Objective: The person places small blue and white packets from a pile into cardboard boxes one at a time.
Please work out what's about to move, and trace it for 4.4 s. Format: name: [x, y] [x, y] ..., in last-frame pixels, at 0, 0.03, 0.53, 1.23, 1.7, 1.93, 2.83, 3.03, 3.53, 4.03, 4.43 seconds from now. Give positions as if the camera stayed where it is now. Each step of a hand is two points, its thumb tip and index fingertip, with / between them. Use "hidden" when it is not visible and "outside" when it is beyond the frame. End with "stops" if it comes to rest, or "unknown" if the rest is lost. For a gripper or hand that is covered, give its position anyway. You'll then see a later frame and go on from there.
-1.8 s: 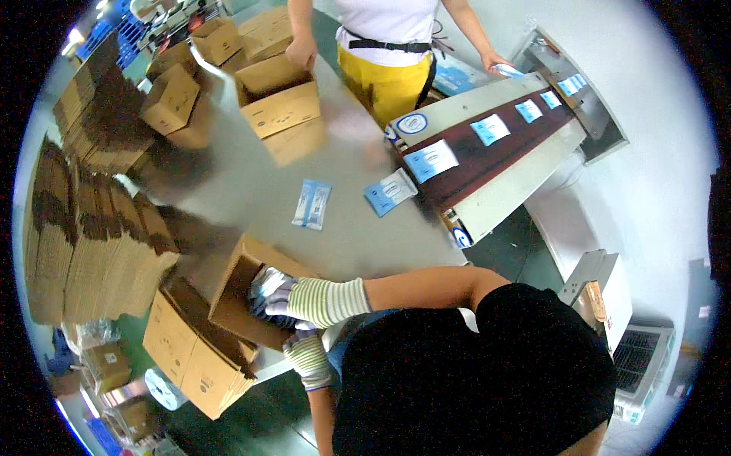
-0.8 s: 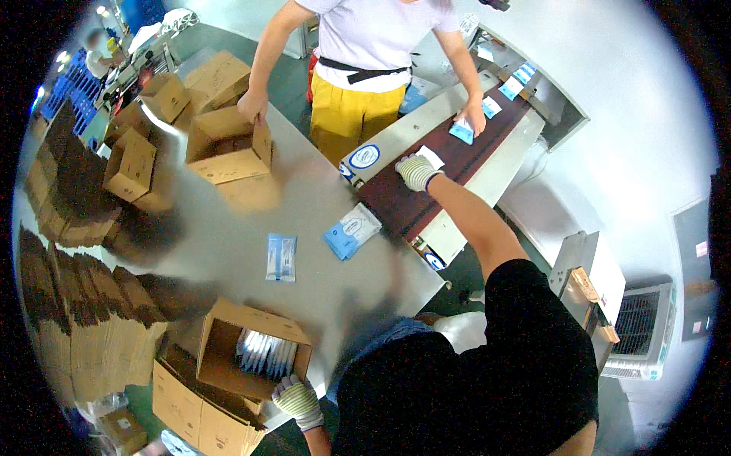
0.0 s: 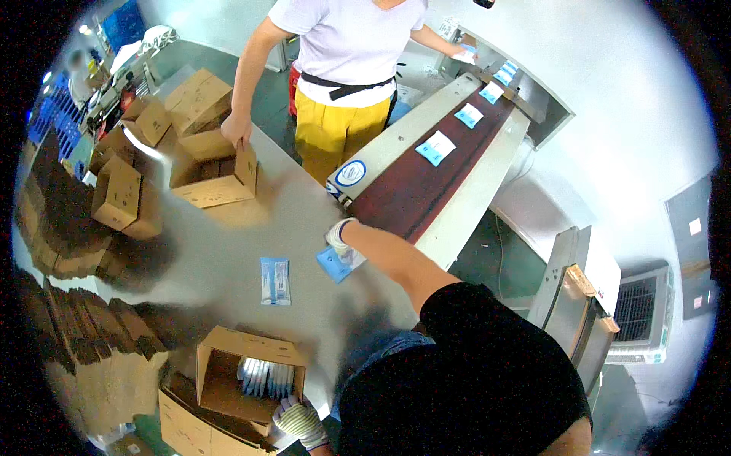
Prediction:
brown cardboard box: [250, 375] [249, 375] [238, 375] [245, 366] [254, 376] [267, 364] [113, 212] stops
brown cardboard box: [209, 431] [209, 431] [209, 431] [209, 431] [209, 431] [209, 431] [214, 435] [210, 440] [204, 445] [307, 393] [308, 389]
bunch of blue and white packets: [339, 260] [340, 262] [345, 314] [251, 400] [247, 379] [252, 357] hidden hidden hidden hidden hidden
left hand: [301, 399]/[295, 402] [300, 397]/[294, 401] [292, 395]/[290, 403] [310, 398]/[307, 396] [308, 407]/[301, 412] [296, 417]/[279, 412] [268, 441]/[250, 429] [260, 441]/[246, 436] outside outside [257, 450]/[257, 445]
right hand: [342, 257]/[338, 250] [343, 258]/[339, 251] [356, 324]/[349, 307] [276, 398]/[252, 387] [282, 406]/[269, 392] [304, 415]/[304, 408] [321, 369]/[315, 358] [342, 364]/[341, 352] [342, 365]/[326, 351] [336, 296]/[323, 287] [339, 324]/[344, 283]

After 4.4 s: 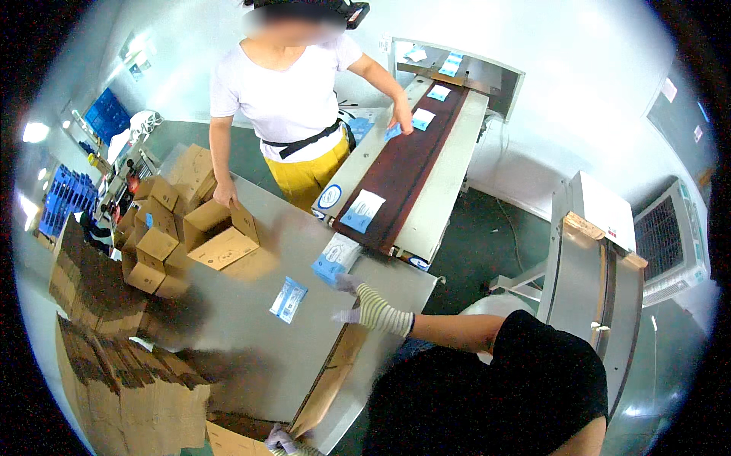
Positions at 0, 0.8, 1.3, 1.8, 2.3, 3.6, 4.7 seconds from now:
brown cardboard box: [326, 378] [328, 381] [336, 367] [287, 365] [298, 375] [291, 389] [287, 390]
bunch of blue and white packets: hidden hidden hidden hidden [340, 260] [340, 260] [358, 303]
left hand: [279, 433]/[281, 431] [319, 424]/[311, 420] [331, 380]/[323, 377] [271, 408]/[272, 395] [318, 413]/[321, 406] [332, 405]/[325, 409] [330, 397]/[322, 398]
right hand: [337, 313]/[338, 280] [338, 369]/[322, 332] [337, 348]/[323, 321] [330, 330]/[330, 297] [317, 392]/[308, 386] [380, 164]/[383, 158] [375, 308]/[353, 291]

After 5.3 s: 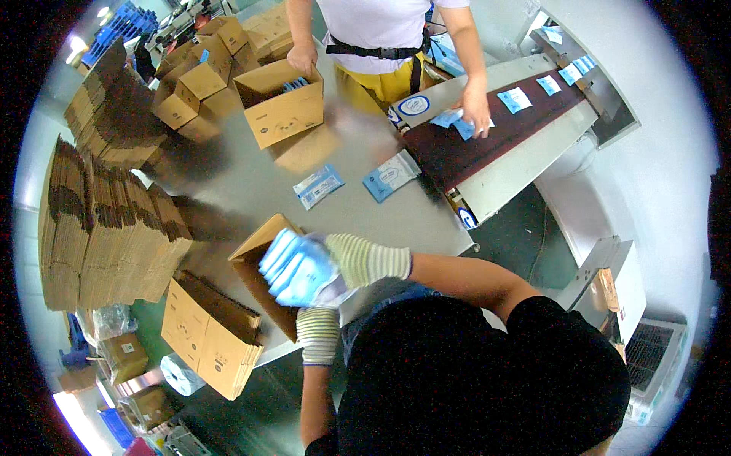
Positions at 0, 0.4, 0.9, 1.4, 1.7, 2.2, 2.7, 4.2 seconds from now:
brown cardboard box: [278, 274] [290, 288] [283, 294] [270, 290] [278, 296] [279, 291] [265, 279] [274, 271]
bunch of blue and white packets: [299, 268] [307, 310] [304, 304] [294, 297] [292, 309] [290, 303] [288, 297] hidden
blue and white packet: [319, 187] [319, 187] [319, 187] [319, 187] [318, 185] [352, 209] [391, 236] [264, 276]
left hand: [335, 312]/[328, 308] [351, 321]/[346, 316] [345, 318]/[337, 305] [321, 318]/[316, 309] [326, 322]/[319, 314] [324, 314]/[317, 307] [312, 316]/[304, 306] [336, 299]/[328, 290]
right hand: [327, 290]/[310, 253] [312, 299]/[304, 292] [307, 321]/[294, 311] [348, 251]/[342, 237] [304, 200]/[303, 195] [331, 248]/[325, 240] [403, 247]/[402, 239] [296, 283]/[274, 253]

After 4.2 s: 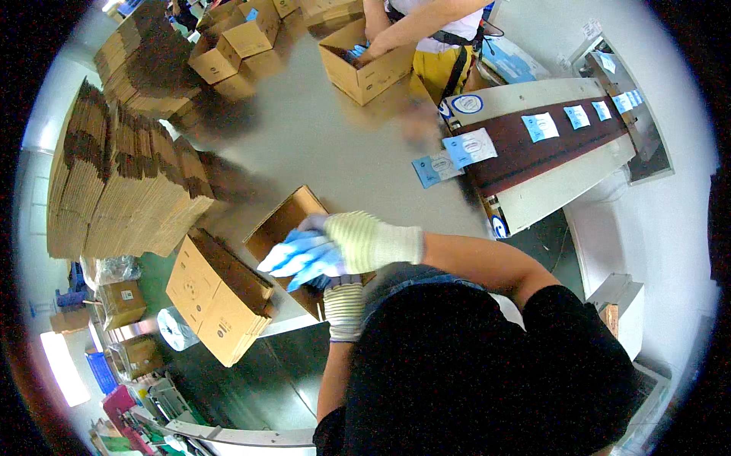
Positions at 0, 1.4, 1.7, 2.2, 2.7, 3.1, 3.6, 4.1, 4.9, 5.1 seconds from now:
bunch of blue and white packets: hidden [435, 168] [435, 168] [435, 168] [435, 168] [435, 168] [435, 168] [435, 168] [422, 183] [425, 223]
right hand: [329, 267]/[311, 230] [426, 264]/[415, 235] [421, 267]/[411, 235] [419, 269]/[408, 235] [417, 269]/[407, 237] [417, 266]/[410, 235] [420, 262]/[410, 236] [425, 230]/[426, 217] [428, 199]/[422, 172] [425, 229]/[421, 207]

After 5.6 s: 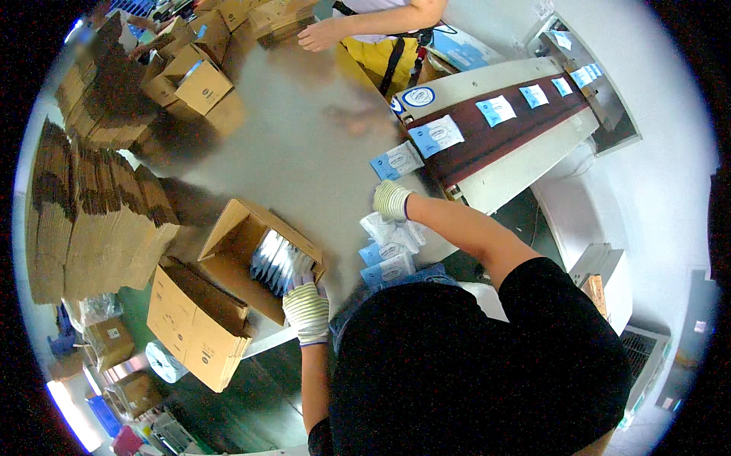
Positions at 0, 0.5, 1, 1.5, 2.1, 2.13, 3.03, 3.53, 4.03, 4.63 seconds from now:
brown cardboard box: [260, 258] [262, 254] [261, 249] [267, 256] [262, 253] [263, 250] [270, 255] [283, 263] [273, 279] [314, 246]
bunch of blue and white packets: [389, 251] [389, 251] [390, 262] [386, 266] [402, 236] [405, 236] [348, 241] [237, 258] [233, 287] [273, 238]
left hand: [316, 285]/[307, 277] [317, 284]/[308, 273] [316, 285]/[307, 272] [320, 294]/[310, 282] [313, 291]/[306, 279] [313, 291]/[306, 277] [324, 292]/[318, 284] [334, 301]/[330, 296] stops
right hand: [388, 216]/[388, 208] [397, 212]/[406, 202] [376, 257]/[371, 249] [399, 272]/[398, 257] [416, 246]/[411, 224] [415, 244]/[410, 224] [356, 271]/[349, 237] [233, 270]/[240, 244] [236, 280]/[233, 268] [284, 231]/[290, 229]

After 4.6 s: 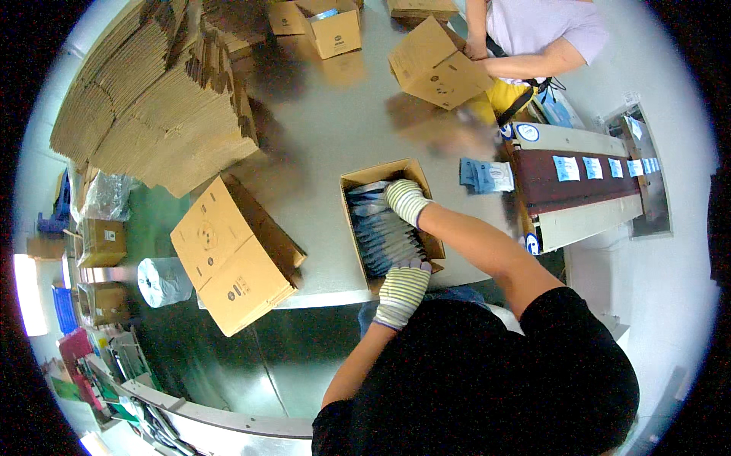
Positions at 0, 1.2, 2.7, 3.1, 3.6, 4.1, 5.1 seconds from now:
brown cardboard box: [388, 225] [285, 59] stops
brown cardboard box: [228, 258] [224, 268] [392, 248] [434, 255] [450, 253] [453, 237] [397, 223]
bunch of blue and white packets: [372, 198] [272, 45] hidden hidden hidden hidden hidden
left hand: [415, 277]/[414, 272] [280, 301]/[273, 277] [352, 297]/[339, 269] [409, 309]/[388, 272] [413, 309]/[416, 282] [441, 297]/[430, 279] [321, 280]/[314, 270]
right hand: [377, 197]/[379, 198] [267, 141]/[261, 117] [411, 274]/[407, 258] [411, 257]/[407, 247] [420, 246]/[426, 239] [468, 244]/[468, 235] [406, 254]/[404, 241]

